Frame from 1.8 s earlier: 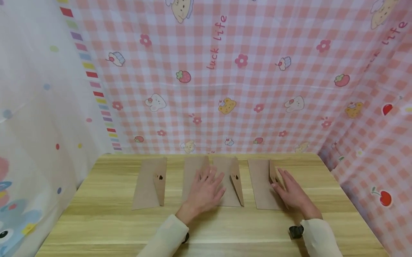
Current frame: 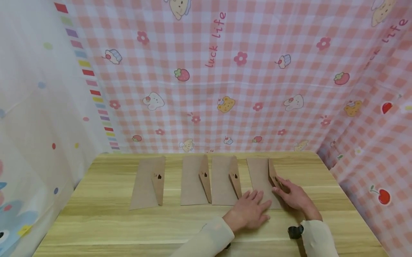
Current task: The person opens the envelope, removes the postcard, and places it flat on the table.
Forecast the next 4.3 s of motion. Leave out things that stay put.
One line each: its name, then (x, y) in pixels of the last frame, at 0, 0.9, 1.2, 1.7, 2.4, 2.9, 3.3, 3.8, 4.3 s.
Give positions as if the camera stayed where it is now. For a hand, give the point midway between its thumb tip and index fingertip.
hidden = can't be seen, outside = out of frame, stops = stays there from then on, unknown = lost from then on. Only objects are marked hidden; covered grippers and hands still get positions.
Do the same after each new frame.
right hand: (270, 180) (270, 179) (270, 179) (271, 177) (278, 176) (281, 178) (283, 179) (281, 186) (275, 177)

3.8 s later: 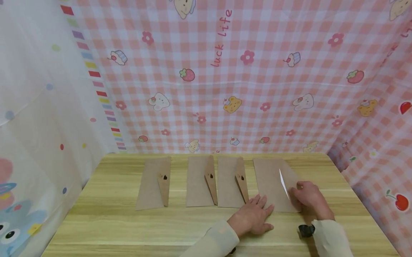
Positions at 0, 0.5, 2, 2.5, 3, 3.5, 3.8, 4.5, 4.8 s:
right hand: (290, 188) (283, 179) stops

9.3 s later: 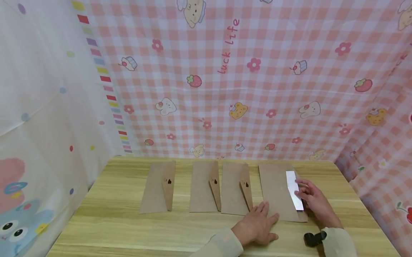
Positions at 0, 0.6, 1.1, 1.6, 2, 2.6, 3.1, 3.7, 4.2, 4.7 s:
white postcard with blue logo: (294, 191) (295, 190) (295, 191) (295, 191) (296, 191) (296, 191) (296, 191) (297, 191) (301, 190) (305, 190)
right hand: (290, 183) (291, 183) (290, 185) (291, 185) (291, 185) (291, 185) (292, 185) (294, 185) (299, 184) (305, 184)

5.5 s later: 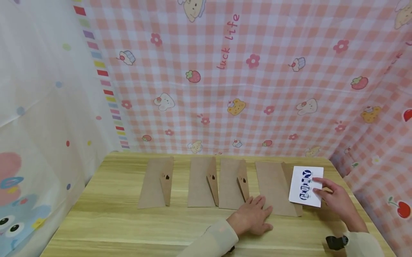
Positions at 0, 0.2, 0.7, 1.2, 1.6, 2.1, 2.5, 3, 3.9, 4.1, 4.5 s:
white postcard with blue logo: (306, 186) (308, 187) (310, 190) (307, 193) (306, 197) (303, 203) (301, 206) (301, 209) (300, 228) (299, 231) (298, 235)
right hand: (308, 181) (310, 182) (311, 185) (309, 188) (307, 193) (304, 198) (303, 201) (303, 204) (302, 221) (303, 225) (302, 229)

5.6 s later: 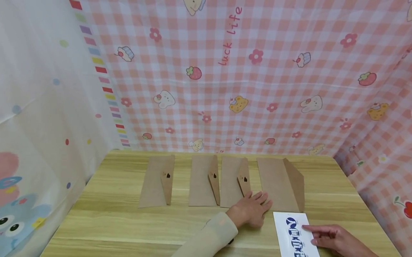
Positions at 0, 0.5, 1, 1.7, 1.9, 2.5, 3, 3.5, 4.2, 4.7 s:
right hand: (303, 230) (302, 229) (302, 229) (303, 230) (303, 229) (302, 224) (306, 206) (291, 203) (271, 192) (256, 190)

